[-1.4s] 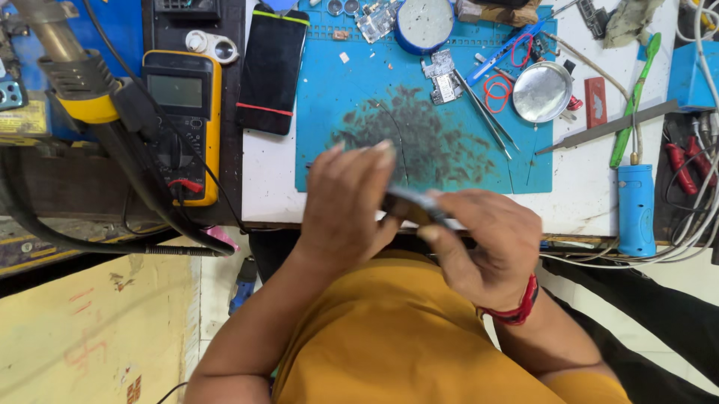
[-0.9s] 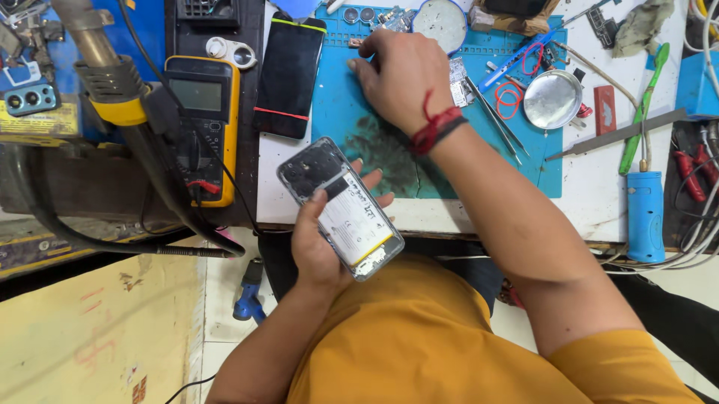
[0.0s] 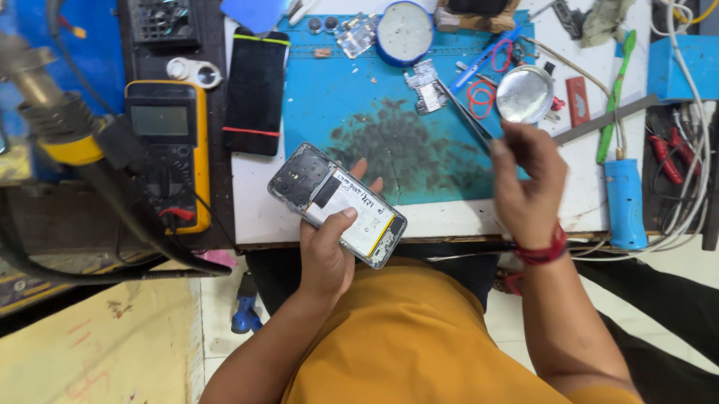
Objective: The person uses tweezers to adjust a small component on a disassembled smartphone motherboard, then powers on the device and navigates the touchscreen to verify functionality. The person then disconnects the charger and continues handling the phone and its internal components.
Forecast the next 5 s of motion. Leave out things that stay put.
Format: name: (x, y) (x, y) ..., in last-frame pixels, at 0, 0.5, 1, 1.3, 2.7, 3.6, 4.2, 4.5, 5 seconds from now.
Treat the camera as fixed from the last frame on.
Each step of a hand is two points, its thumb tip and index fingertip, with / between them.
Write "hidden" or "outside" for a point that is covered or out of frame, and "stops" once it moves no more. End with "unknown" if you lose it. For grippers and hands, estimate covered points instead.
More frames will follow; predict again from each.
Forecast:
opened smartphone with exposed white battery: (337, 205) (360, 187) (376, 180) (389, 176) (410, 172) stops
black phone with red and green rubber bands: (255, 92) (255, 92) (255, 92) (255, 92) (255, 92) (255, 92) (255, 92) (253, 84) (257, 54)
round blue tin: (404, 33) (404, 33) (404, 33) (404, 33) hidden outside stops
small phone motherboard with silver shields: (426, 86) (426, 86) (426, 86) (426, 86) (426, 86) (448, 59) (390, 56) stops
left hand: (348, 209)/(341, 164) (346, 184)/(363, 168) (360, 205)/(368, 181) (375, 205)/(386, 195) (382, 191)/(377, 173) outside/(301, 7) (284, 115)/(205, 62) (273, 106)/(197, 57) (274, 75)/(218, 29)

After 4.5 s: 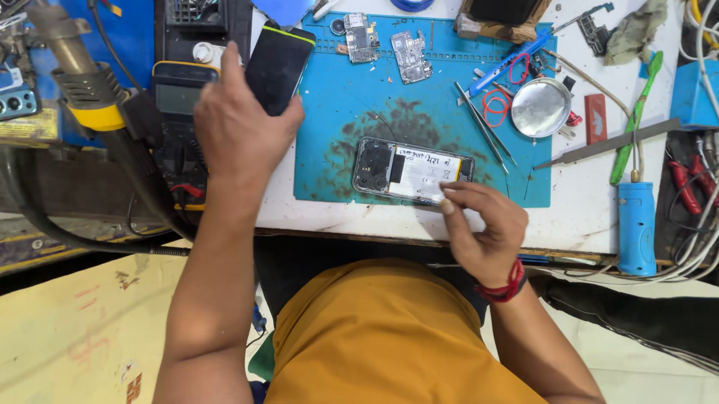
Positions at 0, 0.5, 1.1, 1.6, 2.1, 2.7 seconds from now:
black phone with red and green rubber bands: (275, 73) (282, 43) (312, 75) stops
small red screwdriver: (573, 119) (573, 119) (573, 119) (573, 119) (577, 99) (474, 85)
left hand: (293, 97)/(226, 44) (296, 65)/(248, 17) (375, 181)/(353, 112) (407, 206)/(398, 133) (414, 206)/(397, 130) (400, 173)/(379, 125)
right hand: (449, 200)/(452, 193) (476, 192)/(479, 187) outside (579, 144)/(588, 127) (605, 118)/(604, 108) (481, 84)/(525, 43)

